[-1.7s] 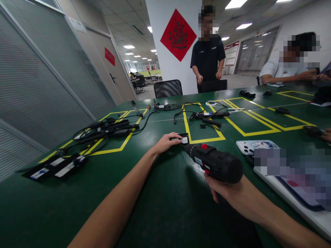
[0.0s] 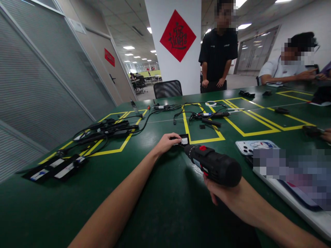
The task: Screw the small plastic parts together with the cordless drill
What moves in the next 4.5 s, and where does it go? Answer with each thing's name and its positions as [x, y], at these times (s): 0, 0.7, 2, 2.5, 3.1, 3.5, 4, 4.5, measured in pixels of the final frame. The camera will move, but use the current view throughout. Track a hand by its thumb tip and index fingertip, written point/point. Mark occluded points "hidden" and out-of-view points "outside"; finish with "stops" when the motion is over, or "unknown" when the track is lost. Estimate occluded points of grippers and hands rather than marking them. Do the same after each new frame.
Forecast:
right hand: [206, 181]/[213, 195] [207, 180]/[208, 183] [206, 180]/[209, 189] [207, 180]/[207, 184] [206, 180]/[206, 177] [206, 179]/[214, 198] [207, 180]/[208, 184] [207, 179]/[208, 183]

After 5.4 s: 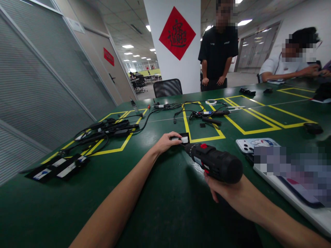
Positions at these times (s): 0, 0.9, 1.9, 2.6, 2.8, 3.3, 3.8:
black and red cordless drill: [217, 163] [216, 163] [196, 183] [199, 189] stops
left hand: [181, 142]/[182, 138] [181, 142]/[182, 138] [177, 142]/[179, 134] [179, 147]/[182, 139] [179, 146]/[181, 138] [185, 144]/[186, 133] [179, 143]/[180, 134]
right hand: [207, 179]/[217, 199] [208, 179]/[211, 192] [205, 205]/[201, 164] [183, 133]/[185, 132] [185, 135]/[185, 134] [182, 135]/[181, 133] [188, 134]/[187, 131]

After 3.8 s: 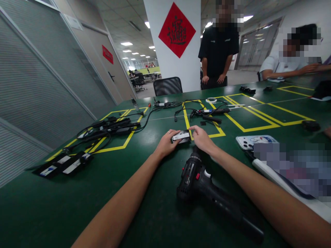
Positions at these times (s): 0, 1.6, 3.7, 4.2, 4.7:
black plastic housing with white label: [181, 137] hidden hidden hidden [60, 203]
white plastic insert: hidden [195, 130] hidden hidden [55, 193]
right hand: [189, 131]/[188, 129] [198, 131]/[199, 129] [170, 150]/[172, 150] [173, 146]/[172, 143] [170, 143]/[168, 142]

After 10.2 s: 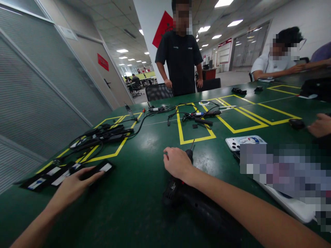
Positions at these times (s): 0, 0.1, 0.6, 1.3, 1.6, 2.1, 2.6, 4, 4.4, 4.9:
black and red cordless drill: [186, 194] [186, 194] [173, 192] [193, 172] [216, 147] [212, 156] [215, 163] [206, 163] [209, 162] [211, 160]
black plastic housing with white label: [98, 172] [118, 160] [174, 139] stops
left hand: [107, 168]/[104, 163] [120, 162]/[118, 157] [177, 143]/[176, 136] [174, 144]/[174, 137] stops
right hand: [164, 158]/[165, 153] [164, 158]/[165, 154] [170, 181]/[175, 165] [194, 186]/[194, 183] [200, 160]/[199, 171] [198, 167]/[191, 163] [198, 171]/[195, 174] [190, 176]/[188, 173] [193, 176]/[196, 187] [196, 175]/[194, 180]

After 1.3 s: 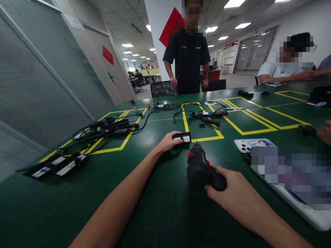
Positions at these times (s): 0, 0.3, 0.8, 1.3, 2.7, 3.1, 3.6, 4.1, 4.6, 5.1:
black and red cordless drill: [203, 171] [232, 147] [226, 156] [228, 163] [218, 162] [221, 162] stops
right hand: [209, 185]/[208, 182] [220, 158]/[219, 169] [215, 165]/[206, 161] [216, 170]/[210, 172] [207, 174]/[203, 171] [209, 174]/[212, 186] [212, 173]/[210, 178] [210, 172]/[216, 188] [211, 173]/[211, 181] [210, 173]/[217, 189]

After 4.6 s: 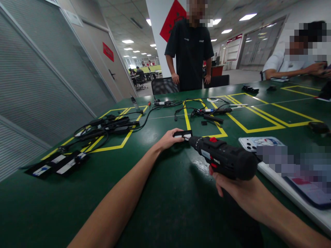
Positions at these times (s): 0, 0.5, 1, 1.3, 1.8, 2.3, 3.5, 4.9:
right hand: [215, 174]/[215, 184] [214, 174]/[222, 192] [215, 174]/[222, 193] [214, 174]/[219, 189] [215, 175]/[221, 191] stops

